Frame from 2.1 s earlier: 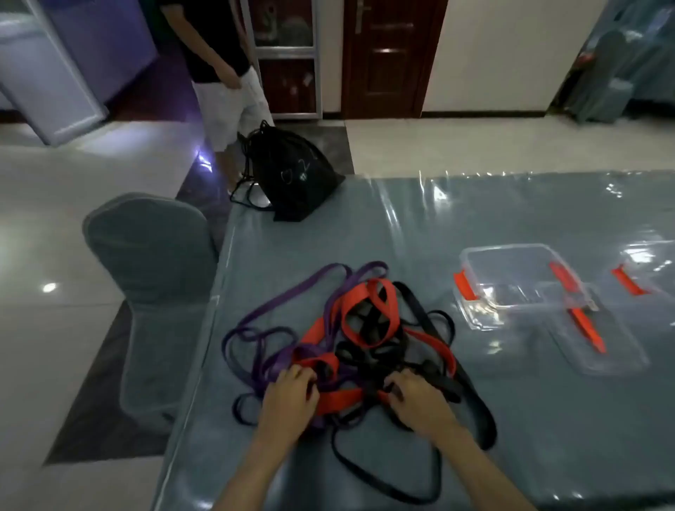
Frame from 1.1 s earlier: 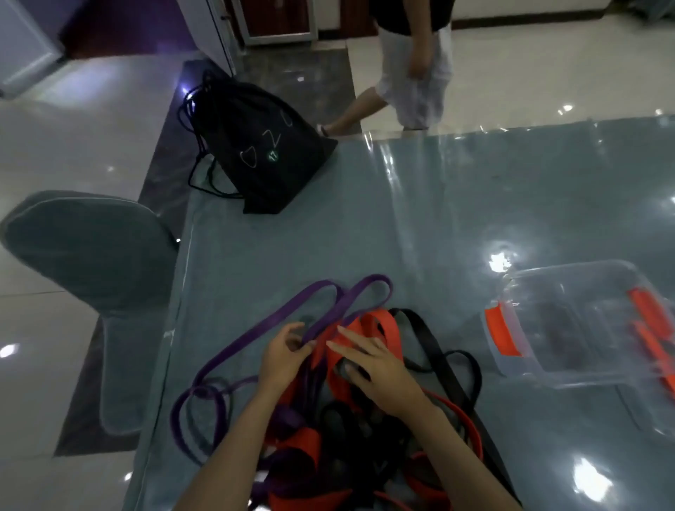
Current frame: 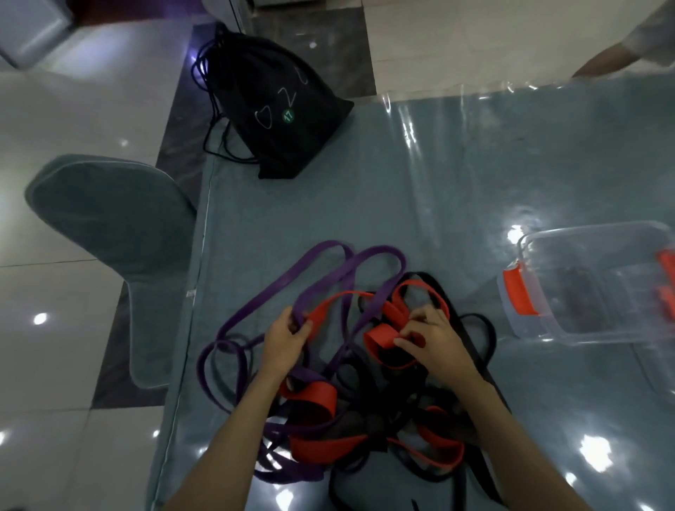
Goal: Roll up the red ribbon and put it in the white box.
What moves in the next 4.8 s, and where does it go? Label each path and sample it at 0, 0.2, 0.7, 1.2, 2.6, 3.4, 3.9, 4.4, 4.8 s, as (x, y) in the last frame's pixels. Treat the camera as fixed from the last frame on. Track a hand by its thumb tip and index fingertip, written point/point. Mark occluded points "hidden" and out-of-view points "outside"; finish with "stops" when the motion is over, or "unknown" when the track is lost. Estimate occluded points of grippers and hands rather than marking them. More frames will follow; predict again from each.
red ribbon: (378, 353) (381, 349) (371, 354) (373, 349) (366, 344) stops
purple ribbon: (295, 358) (293, 361) (288, 366) (291, 360) (292, 375) (278, 365) (280, 361) (275, 384) (274, 396)
left hand: (311, 324)/(308, 316) (290, 321)/(281, 315) (293, 357)/(292, 331) (307, 309)/(289, 300) (290, 324)/(290, 321) (255, 337)/(256, 336) (254, 382)/(250, 373) (296, 418)/(279, 406) (291, 435)/(281, 426)
right hand: (398, 342)/(406, 338) (413, 333)/(417, 324) (409, 360)/(399, 346) (386, 301)/(395, 289) (353, 387)/(351, 359) (337, 363)/(320, 350) (325, 364)/(315, 352) (356, 383)/(347, 375) (372, 393)/(367, 374)

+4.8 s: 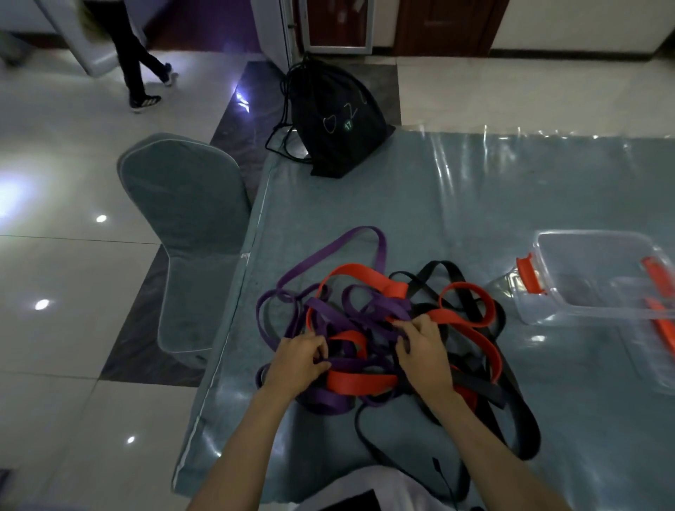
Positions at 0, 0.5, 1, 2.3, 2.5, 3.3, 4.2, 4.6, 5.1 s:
red ribbon: (399, 300) (399, 300) (396, 308) (420, 311) (417, 323) (396, 327) (394, 297) (386, 298) (399, 318)
purple ribbon: (327, 321) (320, 321) (322, 311) (327, 336) (323, 336) (321, 335) (330, 330) (326, 338) (318, 329)
left hand: (331, 365)/(324, 355) (370, 323)/(365, 287) (389, 318)/(362, 287) (306, 350)/(306, 341) (307, 315)/(297, 313) (365, 331)/(376, 325) (329, 288)/(329, 272) (315, 281)/(300, 277) (321, 347)/(298, 338)
right hand: (403, 339)/(400, 323) (372, 340)/(376, 355) (393, 282)/(402, 285) (421, 322)/(412, 301) (418, 339)/(410, 315) (373, 335)/(371, 310) (364, 313)/(372, 297) (365, 318)/(369, 308) (413, 341)/(408, 325)

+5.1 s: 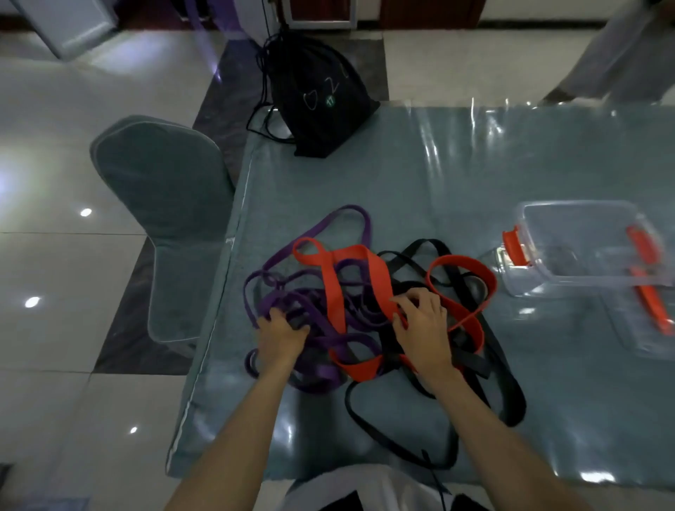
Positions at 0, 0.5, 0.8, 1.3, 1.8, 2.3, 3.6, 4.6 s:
red ribbon: (385, 295) (380, 304) (380, 304) (383, 303) (381, 295) (399, 310) (387, 309) (396, 312)
left hand: (309, 329)/(286, 321) (313, 346)/(336, 318) (323, 332)/(324, 325) (289, 308)/(275, 287) (273, 347)/(302, 321) (340, 315)/(324, 300) (335, 350)/(322, 312) (341, 326)/(322, 297)
right hand: (400, 318)/(395, 302) (350, 359)/(358, 343) (354, 347)/(353, 333) (336, 373)/(345, 357) (367, 331)/(364, 313) (389, 353)/(392, 336) (370, 353)/(406, 335) (455, 359)/(454, 348)

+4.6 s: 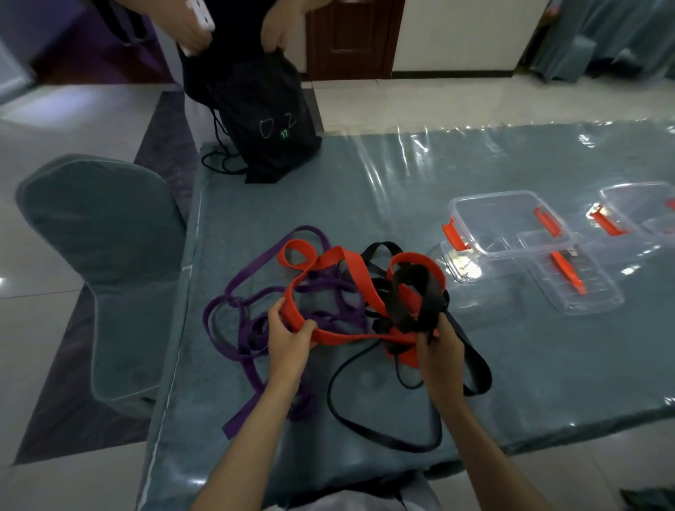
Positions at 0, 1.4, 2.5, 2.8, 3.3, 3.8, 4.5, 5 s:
red ribbon: (364, 295) (369, 281) (329, 328) (312, 324) (319, 319) (317, 308) (297, 341) (299, 352)
black ribbon: (411, 327) (396, 344) stops
left hand: (314, 322)/(292, 298) (341, 286)/(331, 277) (316, 371)/(333, 318) (293, 363)/(299, 315) (350, 327)/(312, 274) (345, 333)/(317, 280) (321, 330)/(302, 301) (320, 349)/(284, 283)
right hand: (422, 334)/(420, 323) (393, 318)/(407, 304) (385, 306)/(393, 299) (363, 310)/(363, 285) (353, 293)/(370, 292) (359, 295)/(368, 290) (330, 347)/(332, 327) (351, 334)/(354, 326)

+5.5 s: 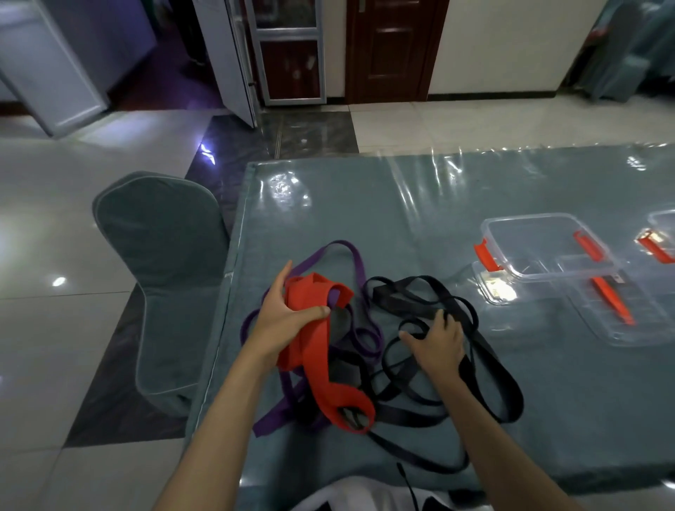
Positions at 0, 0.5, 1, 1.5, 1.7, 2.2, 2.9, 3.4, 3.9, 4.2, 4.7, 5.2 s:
red ribbon: (314, 342) (333, 321) (327, 317) (431, 262) (544, 251) outside outside outside outside outside outside outside
purple ribbon: (301, 342) (311, 339) (325, 349) (336, 331) stops
left hand: (331, 313)/(295, 260) (352, 308)/(325, 246) (341, 294)/(318, 252) (446, 231)/(420, 210) (537, 242)/(523, 211) outside outside outside outside outside outside outside
right hand: (401, 333)/(437, 314) (361, 288)/(365, 285) (403, 316)/(406, 313) (435, 276)/(464, 234) (534, 269)/(574, 231) outside outside outside outside outside outside outside

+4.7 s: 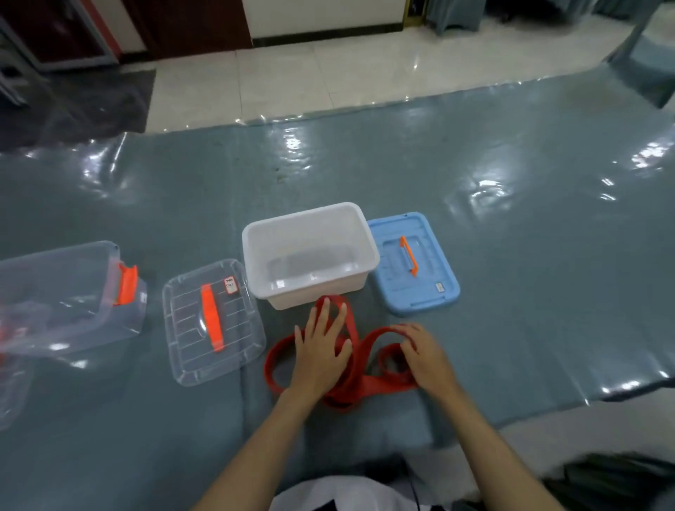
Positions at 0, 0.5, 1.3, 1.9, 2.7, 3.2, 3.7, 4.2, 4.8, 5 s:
red ribbon: (348, 363) (355, 356) (215, 423) hidden hidden hidden hidden hidden hidden hidden
left hand: (348, 340)/(343, 304) (320, 370)/(314, 349) outside outside outside outside outside outside outside outside
right hand: (403, 343)/(391, 333) (386, 345)/(374, 336) (23, 449)/(16, 443) outside outside outside outside outside outside outside

